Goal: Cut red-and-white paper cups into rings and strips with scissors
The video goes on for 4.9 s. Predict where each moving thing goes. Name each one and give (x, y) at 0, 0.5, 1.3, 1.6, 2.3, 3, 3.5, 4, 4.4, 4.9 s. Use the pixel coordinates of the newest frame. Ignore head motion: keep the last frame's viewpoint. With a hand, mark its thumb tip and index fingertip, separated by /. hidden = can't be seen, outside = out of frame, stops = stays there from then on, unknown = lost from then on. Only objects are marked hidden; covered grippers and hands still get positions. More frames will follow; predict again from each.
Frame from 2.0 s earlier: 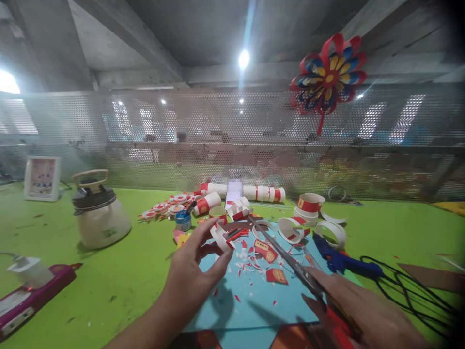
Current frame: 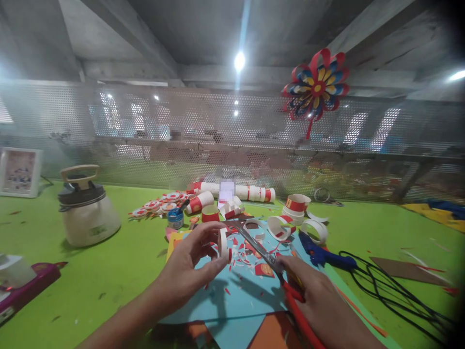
large scissors with red and yellow handles: (280, 273) (270, 283) (267, 297) stops
round white paper cup base with red trim: (224, 246) (221, 242) (219, 241) (223, 242) (230, 251) (235, 257) (240, 269) (244, 274) (250, 276) (246, 273)
left hand: (228, 256)/(227, 232) (226, 246)/(221, 218) (210, 230)/(225, 235) (214, 232)/(225, 235) (229, 247)/(230, 237) (237, 275)/(236, 237) (244, 299)/(245, 248) (246, 292)/(239, 240) (246, 295)/(242, 245) (244, 290)/(241, 242)
right hand: (280, 285)/(273, 276) (283, 302)/(268, 278) (281, 310)/(266, 290) (276, 287)/(265, 279) (268, 278)/(260, 282) (253, 279)/(246, 278) (257, 268)/(245, 276) (258, 273)/(246, 258) (262, 267)/(251, 258) (258, 266)/(248, 267)

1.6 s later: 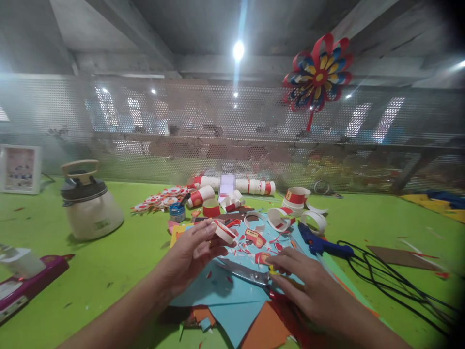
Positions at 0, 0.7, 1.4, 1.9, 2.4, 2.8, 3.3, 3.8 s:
round white paper cup base with red trim: (224, 233) (232, 241) (236, 246) (240, 256) (244, 261) (250, 263) (246, 260) (244, 263)
left hand: (215, 223)/(226, 226) (230, 237)/(231, 228) (238, 263)/(236, 228) (245, 284)/(245, 238) (247, 279)/(240, 230) (247, 281)/(243, 235) (245, 276)/(242, 232) (243, 281)/(244, 236)
right hand: (276, 274)/(265, 267) (268, 265)/(260, 269) (254, 266)/(247, 265) (258, 256)/(246, 264) (258, 260)/(247, 247) (262, 255)/(251, 248) (258, 254)/(249, 255) (257, 255)/(248, 256)

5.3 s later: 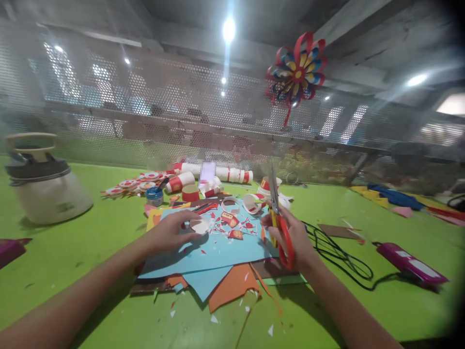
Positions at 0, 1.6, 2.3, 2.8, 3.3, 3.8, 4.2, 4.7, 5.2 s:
large scissors with red and yellow handles: (278, 221) (268, 229) (263, 229) (274, 226) (272, 227) (272, 227) (271, 228) (267, 227) (266, 228)
left hand: (200, 233)/(203, 222) (145, 190)/(144, 177) (159, 196)/(158, 196) (160, 203)/(162, 201) (163, 204)/(165, 200) (163, 205)/(166, 200) (166, 200)/(165, 193) (168, 203)/(172, 192) (169, 206)/(175, 195)
right hand: (268, 227)/(265, 203) (255, 226)/(256, 217) (251, 232)/(254, 222) (260, 224)/(259, 216) (257, 225)/(258, 216) unknown

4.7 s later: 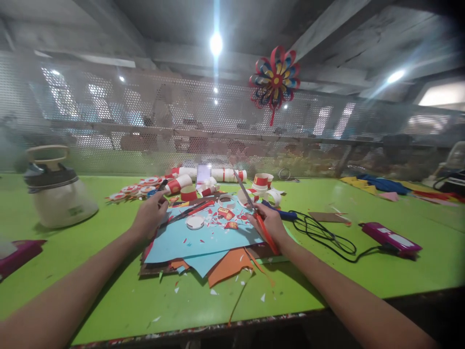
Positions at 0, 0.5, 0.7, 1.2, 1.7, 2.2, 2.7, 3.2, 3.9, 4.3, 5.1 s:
large scissors with red and yellow handles: (256, 212) (256, 213) (255, 209) (250, 216) (250, 216) (251, 216) (250, 216) (252, 220) (250, 221) (253, 214) (256, 213)
left hand: (168, 202)/(171, 193) (169, 204)/(174, 195) (171, 205)/(176, 197) (172, 207)/(175, 202) (170, 208)/(175, 204) (173, 210)/(179, 205) (173, 208)/(177, 201) (173, 206)/(177, 195) (174, 206)/(177, 197) (174, 205)/(180, 196) (181, 211)/(188, 204)
right hand: (247, 212)/(247, 207) (247, 211)/(247, 208) (247, 211)/(248, 208) (242, 222)/(242, 214) (242, 222)/(242, 214) (240, 220)/(243, 212) (240, 221)/(243, 213) (242, 219)/(243, 213) (239, 222)/(241, 217) (245, 215)/(246, 210) (248, 216)/(249, 204)

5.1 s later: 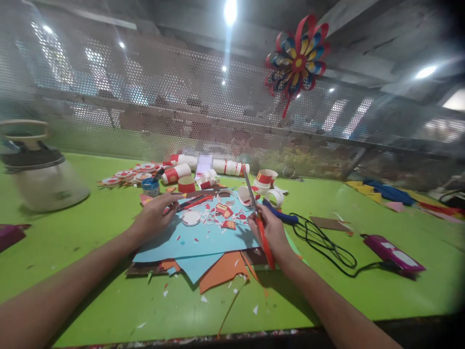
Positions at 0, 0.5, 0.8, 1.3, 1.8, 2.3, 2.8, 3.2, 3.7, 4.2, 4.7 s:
large scissors with red and yellow handles: (257, 217) (241, 221) (266, 206) (261, 211) (254, 216) (249, 229) (245, 233) (245, 234) (249, 228) (251, 223) (255, 226)
red paper cup piece with round gold emblem: (229, 225) (229, 225) (229, 225) (231, 225) (206, 223) (201, 203) (196, 195) (195, 196) (196, 196) (197, 197) (190, 195)
left hand: (177, 206)/(185, 199) (179, 209)/(188, 205) (189, 210)/(197, 210) (234, 226)/(236, 226) (214, 231)/(220, 217) (196, 202)/(196, 199) (189, 196)/(190, 188) (190, 196)/(190, 191) (191, 195)/(189, 192) (192, 199)/(188, 193) (185, 196)/(185, 192)
right hand: (248, 219)/(250, 206) (235, 217)/(237, 213) (256, 203)/(257, 195) (255, 207)/(257, 203) (247, 218)/(248, 207) (239, 230)/(239, 215) (236, 240)/(236, 226) (237, 237)/(235, 229) (241, 233)/(237, 225) (242, 228)/(243, 220) (243, 228)/(244, 223)

